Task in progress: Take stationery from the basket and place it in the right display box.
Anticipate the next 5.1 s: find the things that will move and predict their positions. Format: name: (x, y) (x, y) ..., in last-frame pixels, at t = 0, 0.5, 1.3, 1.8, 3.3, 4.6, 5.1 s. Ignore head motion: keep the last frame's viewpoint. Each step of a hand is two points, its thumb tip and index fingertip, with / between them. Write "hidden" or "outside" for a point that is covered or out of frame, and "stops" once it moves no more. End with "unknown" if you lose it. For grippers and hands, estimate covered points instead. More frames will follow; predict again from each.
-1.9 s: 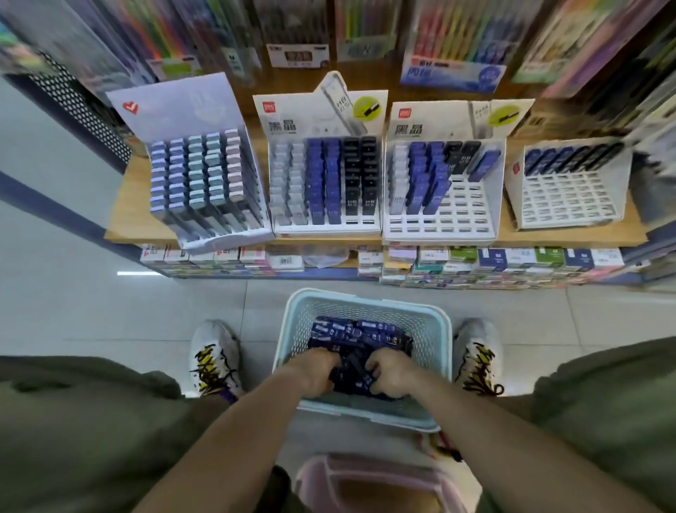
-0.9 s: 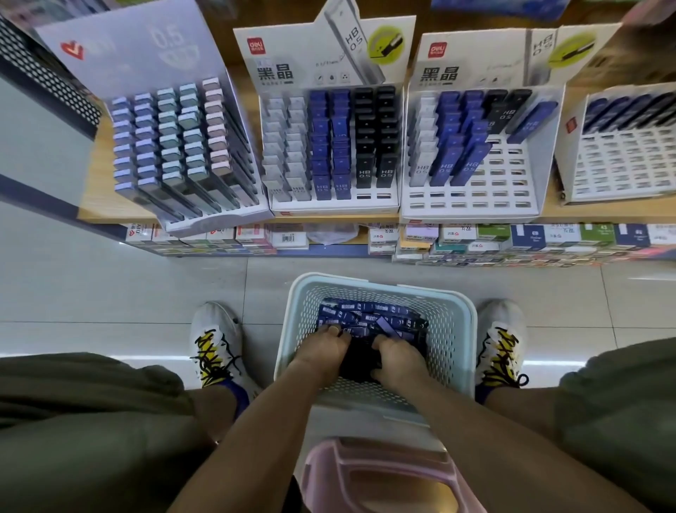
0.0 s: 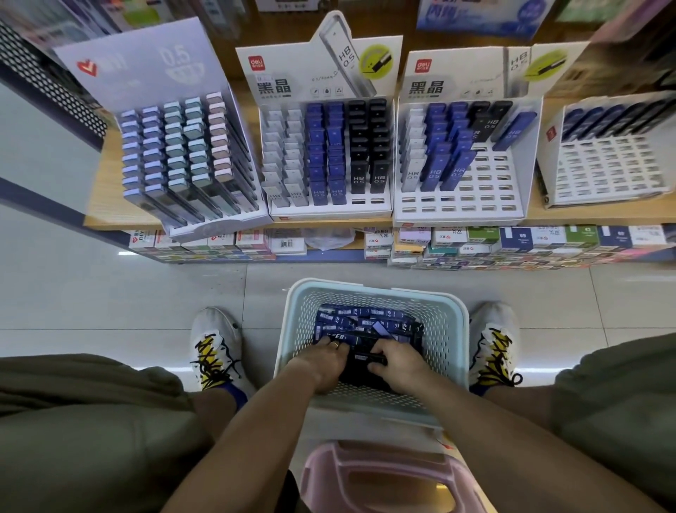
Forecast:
black pencil lead case: hidden hidden hidden hidden hidden (419, 196) (379, 140)
black pencil lead case: hidden hidden hidden hidden hidden (366, 150) (324, 183)
left hand: (332, 364)/(339, 350) (358, 351)/(356, 347) (397, 363)/(389, 340) (375, 333)/(369, 317) (374, 302)/(368, 306) (428, 150)/(408, 169) (364, 190)/(344, 215)
right hand: (369, 362)/(372, 351) (372, 334)/(376, 337) (366, 329)/(378, 340) (387, 371)/(373, 350) (388, 344)/(383, 329) (410, 181)/(411, 114) (376, 138)/(381, 114)

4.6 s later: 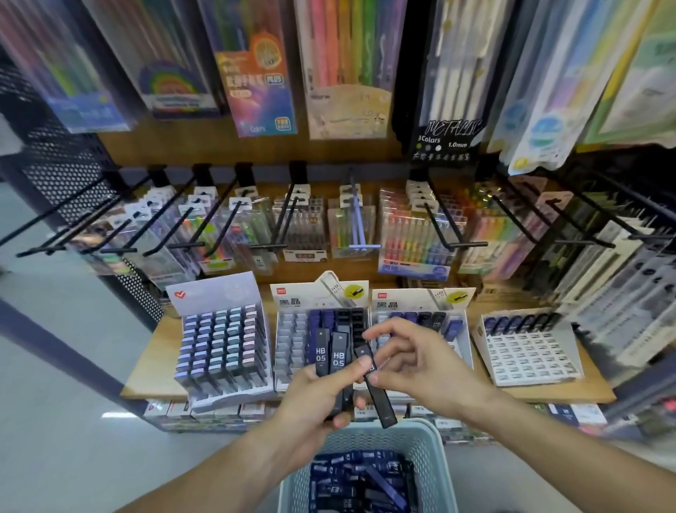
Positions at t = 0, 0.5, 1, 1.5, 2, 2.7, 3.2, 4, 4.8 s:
black pencil lead case: (377, 387) (354, 343) (340, 366) (341, 370) (343, 365) stops
black pencil lead case: (339, 365) (315, 381) (312, 401) (315, 400) (353, 365) (353, 368) (356, 364) (363, 354) (363, 354)
black pencil lead case: hidden hidden hidden hidden hidden (318, 403) (355, 404) (427, 411) (444, 325)
black pencil lead case: hidden hidden hidden hidden hidden hidden (338, 411) (380, 381) (401, 362)
left hand: (375, 363)/(367, 372) (341, 383)/(328, 400) (321, 398)/(322, 401) (322, 396)/(326, 393) (325, 394)/(324, 396) (322, 412)/(333, 403) (362, 406)/(371, 394) (429, 386)/(402, 393) (405, 361)/(417, 357)
right hand: (368, 380)/(366, 341) (352, 343)/(353, 331) (341, 363)/(338, 353) (348, 363)/(340, 356) (359, 342)/(361, 333) (360, 365)/(352, 358) (349, 380)/(355, 365) (415, 377)/(414, 367) (450, 332)/(444, 322)

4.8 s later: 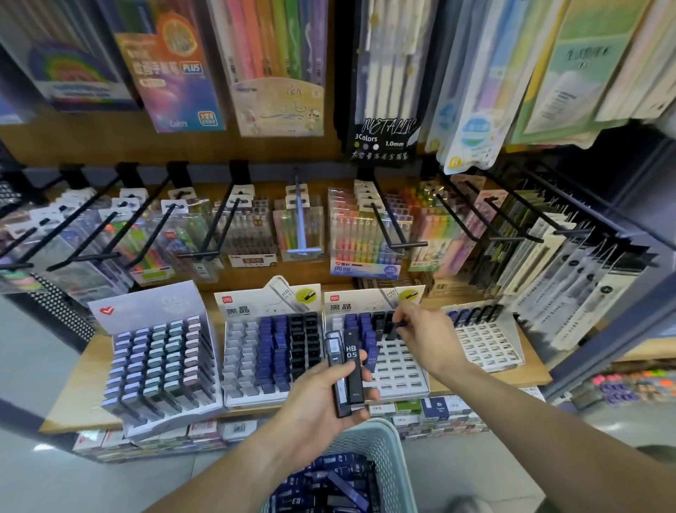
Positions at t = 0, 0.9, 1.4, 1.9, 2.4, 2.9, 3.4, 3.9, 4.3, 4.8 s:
black pencil lead case: (354, 366) (359, 378) (392, 327) (381, 334) hidden hidden hidden hidden hidden hidden
black pencil lead case: (338, 374) (343, 382) (341, 378) (348, 376) (349, 381) (400, 325) (390, 333) stops
black pencil lead case: hidden hidden hidden (333, 376) (326, 369) (334, 377) (336, 377) (348, 382) (387, 337) (383, 341)
left hand: (357, 365)/(370, 360) (362, 380)/(370, 369) (344, 373)/(364, 371) (345, 372)/(358, 364) (364, 381)/(351, 363) (333, 373)/(360, 370) (329, 370)/(359, 370) (359, 385)/(345, 369) (370, 382)/(357, 361) (355, 379)/(355, 336)
right hand: (403, 330)/(397, 321) (357, 355)/(357, 342) (398, 327)/(394, 320) (387, 333)/(382, 324) (354, 344)/(358, 339) (406, 315)/(404, 308) (394, 332)/(389, 325) (380, 320)/(377, 319) (391, 321)/(391, 311) (388, 339)/(380, 330)

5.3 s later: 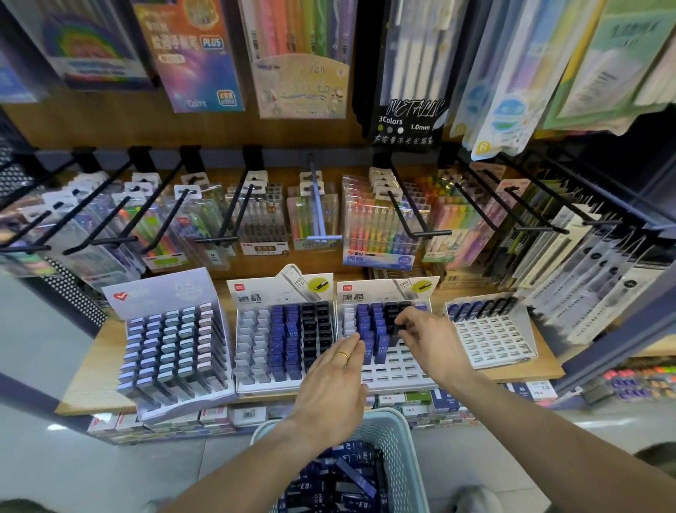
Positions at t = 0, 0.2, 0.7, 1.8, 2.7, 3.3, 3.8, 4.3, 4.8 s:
blue pencil lead case: hidden hidden hidden hidden hidden hidden (352, 471) (355, 408) (354, 382)
black pencil lead case: hidden hidden hidden hidden hidden hidden (359, 458) (364, 389) (367, 357)
blue pencil lead case: hidden hidden hidden hidden hidden hidden (323, 471) (316, 368) (354, 353)
black pencil lead case: hidden hidden hidden hidden hidden hidden (314, 462) (302, 364) (340, 351)
left hand: (366, 375)/(364, 328) (359, 377)/(365, 331) outside/(308, 482) outside/(318, 494) outside outside (314, 480)/(319, 487) (322, 375)/(312, 384) (352, 364)/(340, 368)
right hand: (404, 332)/(397, 321) (405, 330)/(404, 313) outside/(368, 497) outside/(348, 508) outside outside (370, 467)/(365, 476) (375, 410)/(376, 418) (361, 381)/(353, 375)

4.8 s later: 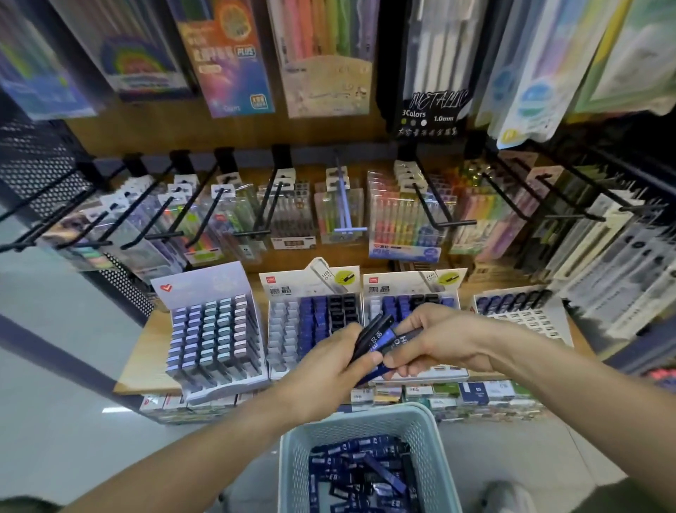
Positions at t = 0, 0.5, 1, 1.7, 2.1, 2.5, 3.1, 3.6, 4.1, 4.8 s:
blue pencil lead case: (380, 368) (398, 318) (418, 304) (495, 305) (485, 306) (484, 305) hidden hidden hidden (483, 306)
black pencil lead case: (393, 345) (387, 310) (392, 304) (432, 325) (447, 326) (448, 326) (435, 337) (439, 314) (434, 323) hidden
blue pencil lead case: (380, 341) hidden hidden (436, 327) (455, 322) (454, 321) (435, 337) (396, 360) (396, 366) (402, 363)
black pencil lead case: (367, 338) (361, 320) (369, 315) (409, 332) (427, 333) (428, 332) (412, 341) (380, 363) (379, 357) (387, 356)
left hand: (378, 351)/(366, 355) (378, 325)/(387, 333) (387, 317)/(391, 333) (423, 334)/(422, 348) (440, 337)/(439, 350) (440, 335)/(440, 349) (427, 342)/(427, 352) (390, 365)/(399, 368) (394, 357)/(391, 348) (403, 362)/(406, 350)
right hand: (388, 368)/(380, 362) (403, 307)/(401, 282) (429, 293)/(438, 272) (505, 308)/(503, 301) (494, 311)/(490, 306) (497, 311)/(493, 303) (442, 324)/(445, 308) (445, 310)/(442, 302) (443, 316)/(437, 307) (395, 319)/(400, 320)

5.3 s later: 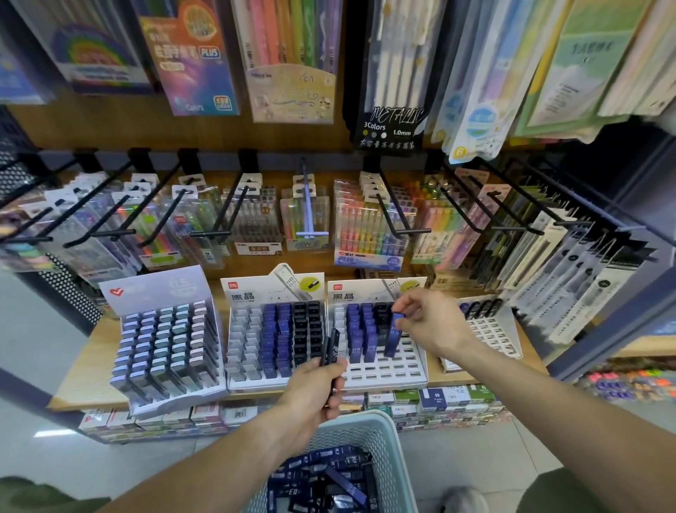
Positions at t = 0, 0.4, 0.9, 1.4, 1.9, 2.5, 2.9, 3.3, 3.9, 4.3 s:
blue pencil lead case: (394, 334) (357, 353) (356, 355) (368, 350) stops
black pencil lead case: (333, 360) (332, 365) (332, 363) (379, 322) (386, 336) stops
black pencil lead case: (324, 365) (325, 376) (320, 374) (332, 364) (347, 349) (358, 351) (405, 327) (399, 338) stops
left hand: (344, 366)/(341, 363) (327, 367)/(346, 368) (329, 367)/(331, 361) (341, 358)/(355, 358) (350, 350)/(357, 342) (360, 358)/(355, 342) (360, 352)/(367, 323) (350, 371)/(359, 322) (320, 414)/(340, 378) (292, 509)/(295, 464)
right hand: (398, 323)/(397, 314) (365, 350)/(359, 343) (364, 350)/(357, 341) (390, 309)/(390, 295) (393, 332)/(385, 325) (369, 317)/(370, 307) (412, 317)/(413, 309) (404, 340)/(400, 331) (372, 411)/(369, 397) (350, 506)/(355, 476)

